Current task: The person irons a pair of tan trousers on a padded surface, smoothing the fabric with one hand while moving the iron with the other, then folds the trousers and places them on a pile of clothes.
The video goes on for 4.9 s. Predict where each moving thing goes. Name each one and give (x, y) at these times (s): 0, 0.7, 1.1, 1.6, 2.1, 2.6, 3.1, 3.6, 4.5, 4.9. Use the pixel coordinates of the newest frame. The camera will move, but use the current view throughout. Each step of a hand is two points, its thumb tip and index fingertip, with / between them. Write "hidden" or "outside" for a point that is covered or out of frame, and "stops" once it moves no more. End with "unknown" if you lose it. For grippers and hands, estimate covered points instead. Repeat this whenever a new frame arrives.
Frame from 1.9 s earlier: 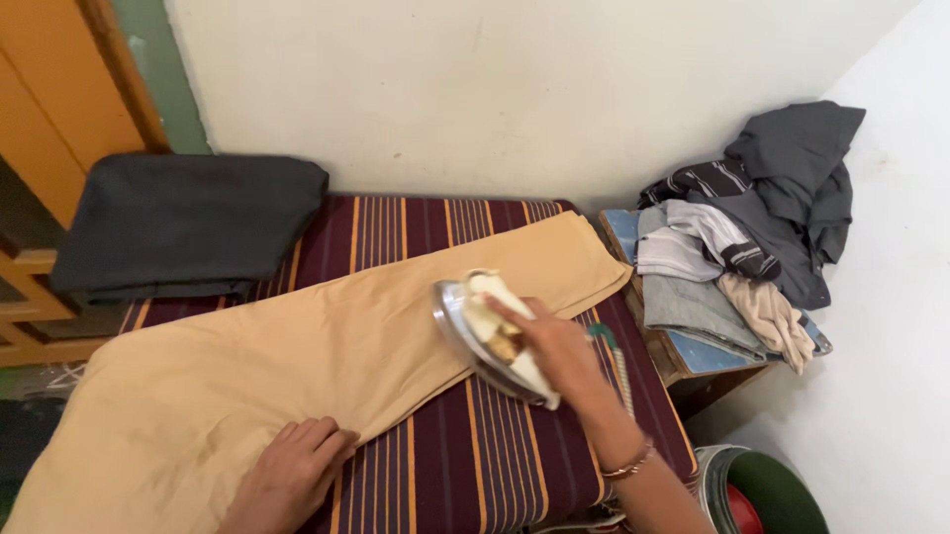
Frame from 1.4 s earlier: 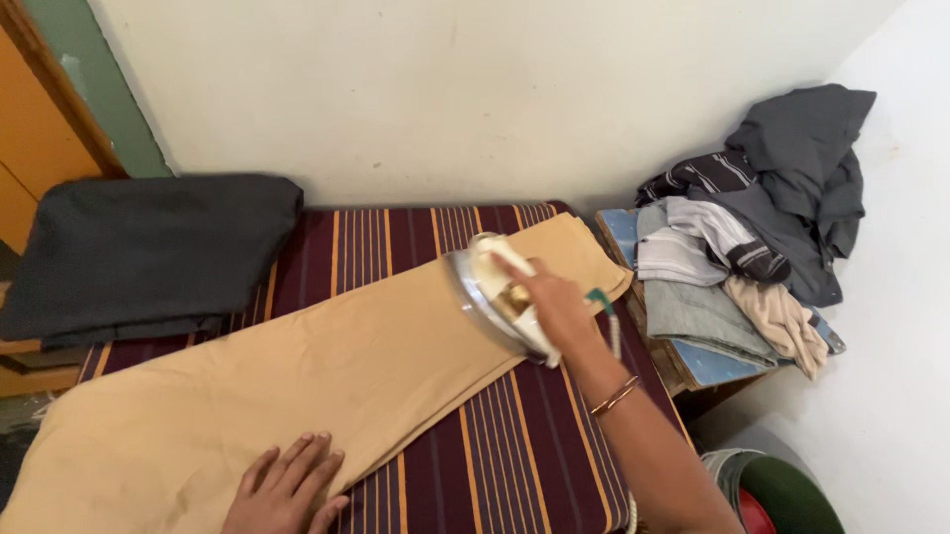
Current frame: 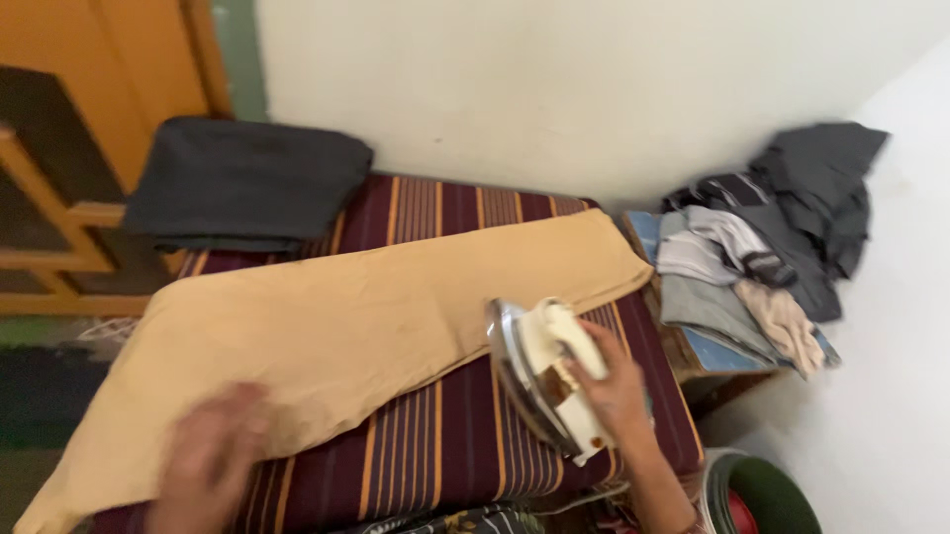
cream and chrome clothes iron: (549, 380) (633, 348) (647, 366) (640, 374) (638, 376) (645, 369) stops
tan trousers: (334, 334) (346, 328) (344, 323) (498, 272) (528, 284) (514, 281) (454, 305) (373, 337) (375, 334) (374, 328)
left hand: (263, 418)/(257, 386) (24, 442)/(52, 437) (65, 304)/(76, 279) (566, 172)/(553, 137) (464, 230)/(449, 200) (440, 287)/(407, 283) (349, 299)/(337, 290) (282, 368)/(255, 316) (369, 454)/(415, 405) (389, 454)/(399, 417)
right hand: (565, 359)/(579, 321) (651, 362)/(653, 354) (645, 382)/(638, 382) (637, 398)/(638, 389) (631, 398)/(628, 393) (638, 390)/(632, 391) (641, 386)/(636, 389) (669, 435)/(664, 432) (569, 312)/(571, 292) (539, 297)/(571, 269)

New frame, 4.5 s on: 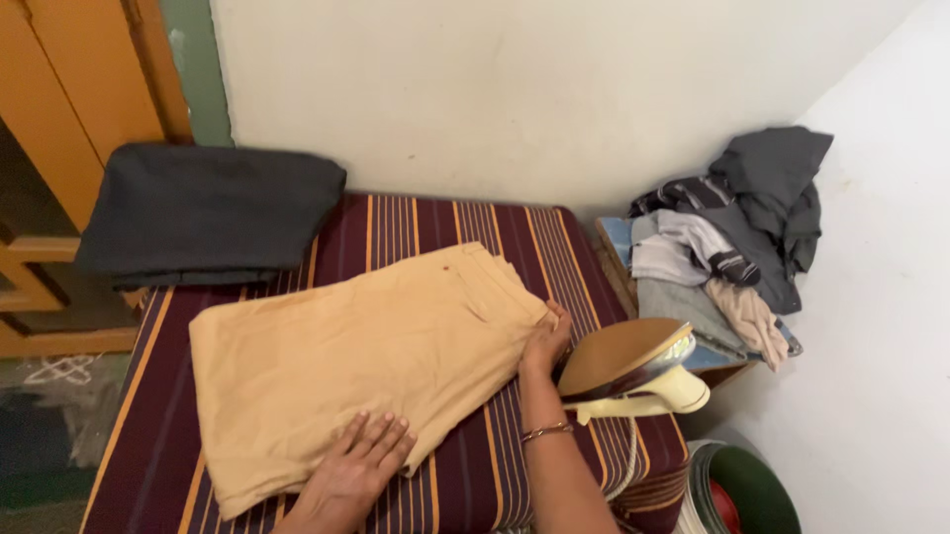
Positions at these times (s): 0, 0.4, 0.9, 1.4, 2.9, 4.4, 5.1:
tan trousers: (364, 363) (365, 361) (365, 361) (365, 361) (368, 367) (427, 342) (427, 342)
left hand: (367, 484)/(409, 430) (390, 484)/(395, 445) (368, 411)/(356, 356) (280, 389)/(263, 349) (190, 375)/(147, 370) (276, 418)/(310, 404) (371, 340)/(356, 306)
right hand: (549, 323)/(549, 303) (521, 313)/(550, 284) (417, 326)/(417, 289) (424, 336)/(431, 303) (489, 284)/(523, 267) (582, 268)/(600, 237) (497, 279)/(521, 261)

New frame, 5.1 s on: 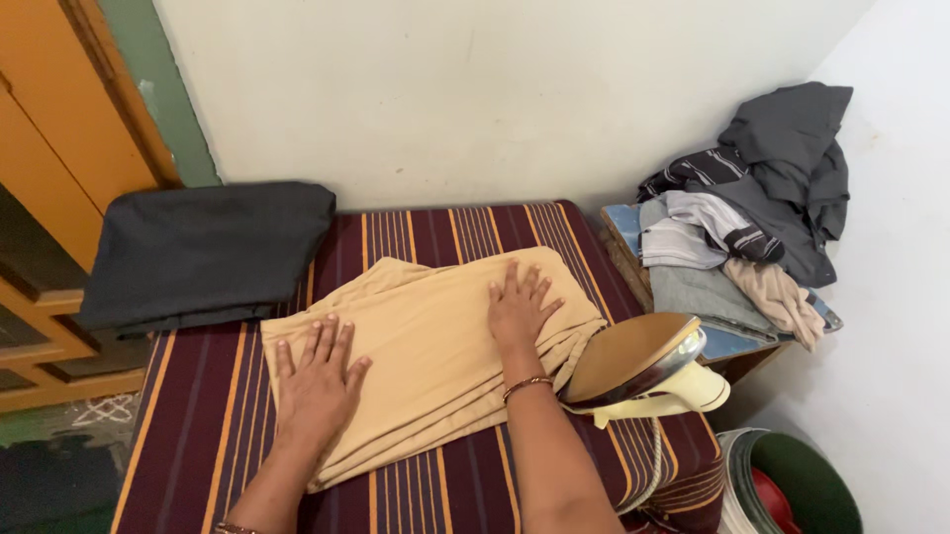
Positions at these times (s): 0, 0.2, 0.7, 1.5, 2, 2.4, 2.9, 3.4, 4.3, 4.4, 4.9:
cream and chrome clothes iron: (644, 371) (644, 371) (641, 371) (733, 440) (690, 426) (601, 388) (529, 346) (504, 305) (541, 337) (527, 378) (458, 307)
left hand: (364, 357)/(347, 323) (364, 356)/(346, 323) (510, 381)/(513, 342) (568, 365)/(577, 340) (391, 456)/(401, 399) (328, 484)/(330, 437) (392, 344)/(388, 309) (376, 338)/(372, 300) (358, 353)/(353, 317) (357, 354)/(352, 316) (354, 345)/(348, 310)
right hand: (491, 281)/(516, 259) (472, 329)/(485, 296) (664, 403)/(668, 384) (775, 462)/(766, 446) (725, 440)/(719, 427) (629, 362)/(617, 354) (528, 315)/(536, 310) (506, 291)/(514, 245) (538, 313)/(550, 262) (525, 361)/(529, 305) (459, 284)/(460, 240)

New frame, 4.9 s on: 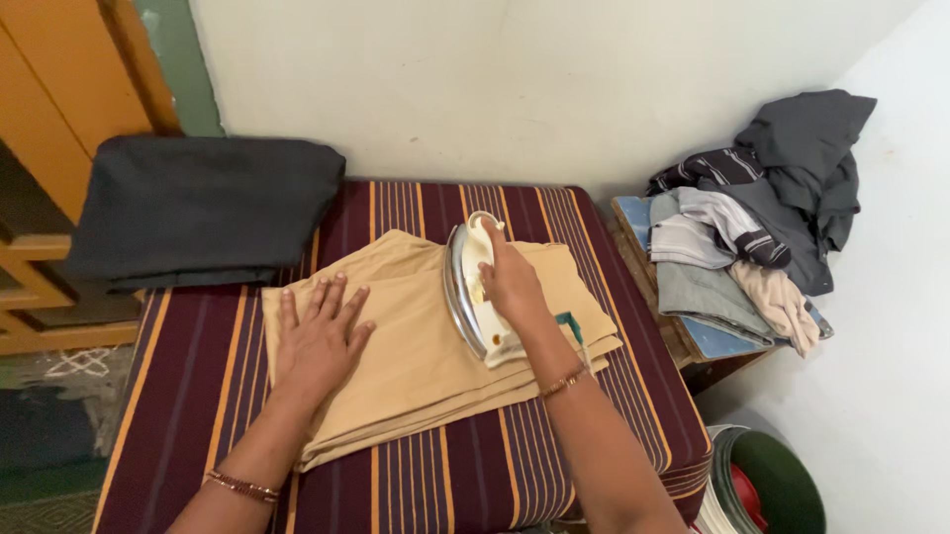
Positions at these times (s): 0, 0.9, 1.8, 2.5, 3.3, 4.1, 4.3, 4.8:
cream and chrome clothes iron: (478, 291) (440, 298) (404, 311) (375, 330) (362, 447) (449, 330) (439, 301) (521, 351)
left hand: (369, 322)/(363, 286) (350, 329)/(342, 290) (322, 341)/(312, 302) (296, 333)/(290, 294) (316, 364)/(319, 325) (405, 351)/(383, 307) (392, 341)/(376, 297) (369, 350)/(355, 310)
right hand: (481, 268)/(485, 222) (439, 277)/(437, 228) (397, 290)/(392, 237) (372, 313)/(361, 255) (377, 437)/(327, 386) (464, 313)/(446, 259) (451, 284)/(436, 231) (536, 328)/(533, 280)

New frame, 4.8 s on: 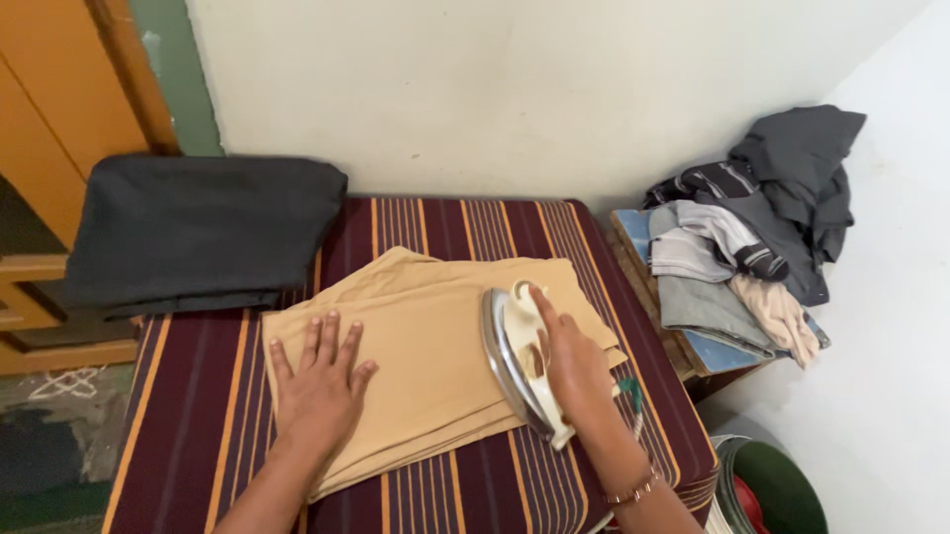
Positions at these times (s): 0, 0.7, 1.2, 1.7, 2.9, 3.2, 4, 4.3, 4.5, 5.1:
cream and chrome clothes iron: (524, 360) (570, 353) (575, 296) (576, 322) (509, 315) (505, 356) (461, 361) (418, 295) (413, 302) (390, 308)
left hand: (370, 361)/(355, 321) (370, 352)/(354, 311) (368, 348)/(352, 311) (370, 348)/(355, 305) (365, 348)/(351, 308) (374, 348)/(359, 304) (369, 347)/(353, 307) (370, 346)/(356, 306) (364, 340)/(342, 301) (359, 334)/(333, 294)
right hand: (539, 337)/(535, 289) (586, 330)/(591, 285) (585, 271)/(591, 230) (590, 297)/(597, 255) (505, 291)/(510, 242) (500, 332)/(504, 280) (454, 343)/(457, 286) (412, 274)/(415, 224) (404, 283)/(404, 228) (380, 287)/(383, 233)

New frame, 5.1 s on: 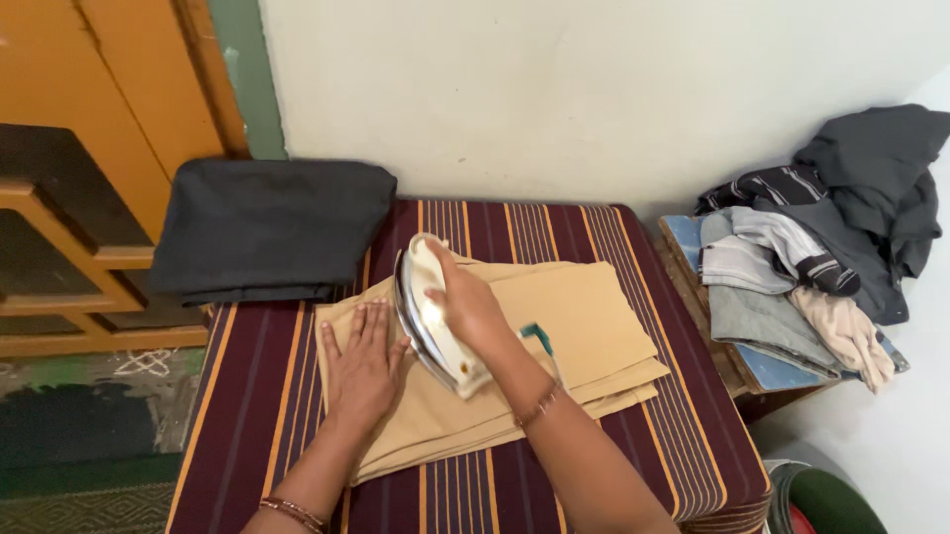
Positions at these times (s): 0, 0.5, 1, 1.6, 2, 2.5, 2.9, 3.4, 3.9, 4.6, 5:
cream and chrome clothes iron: (436, 314) (490, 421) (467, 326) (532, 391) (528, 350) (565, 351) (575, 337) (603, 309) (672, 357) (724, 362) (741, 390)
tan trousers: (481, 362) (481, 362) (481, 362) (481, 362) (481, 362) (481, 362) (481, 362) (481, 362) (481, 362) (481, 362) (492, 347)
left hand: (406, 338)/(382, 298) (391, 348)/(369, 308) (390, 349)/(368, 309) (389, 348)/(363, 309) (386, 351)/(359, 313) (390, 346)/(363, 308) (388, 349)/(361, 309) (393, 345)/(365, 307) (389, 346)/(364, 309) (350, 391)/(316, 394) (376, 339)/(348, 317)
right hand: (427, 294)/(432, 241) (487, 403)/(483, 338) (463, 306)/(465, 255) (538, 370)/(540, 313) (536, 333)/(535, 281) (575, 334)/(580, 284) (588, 325)/(588, 274) (620, 290)/(623, 247) (691, 336)/(702, 292) (750, 373)/(760, 379) (766, 409)/(766, 400)

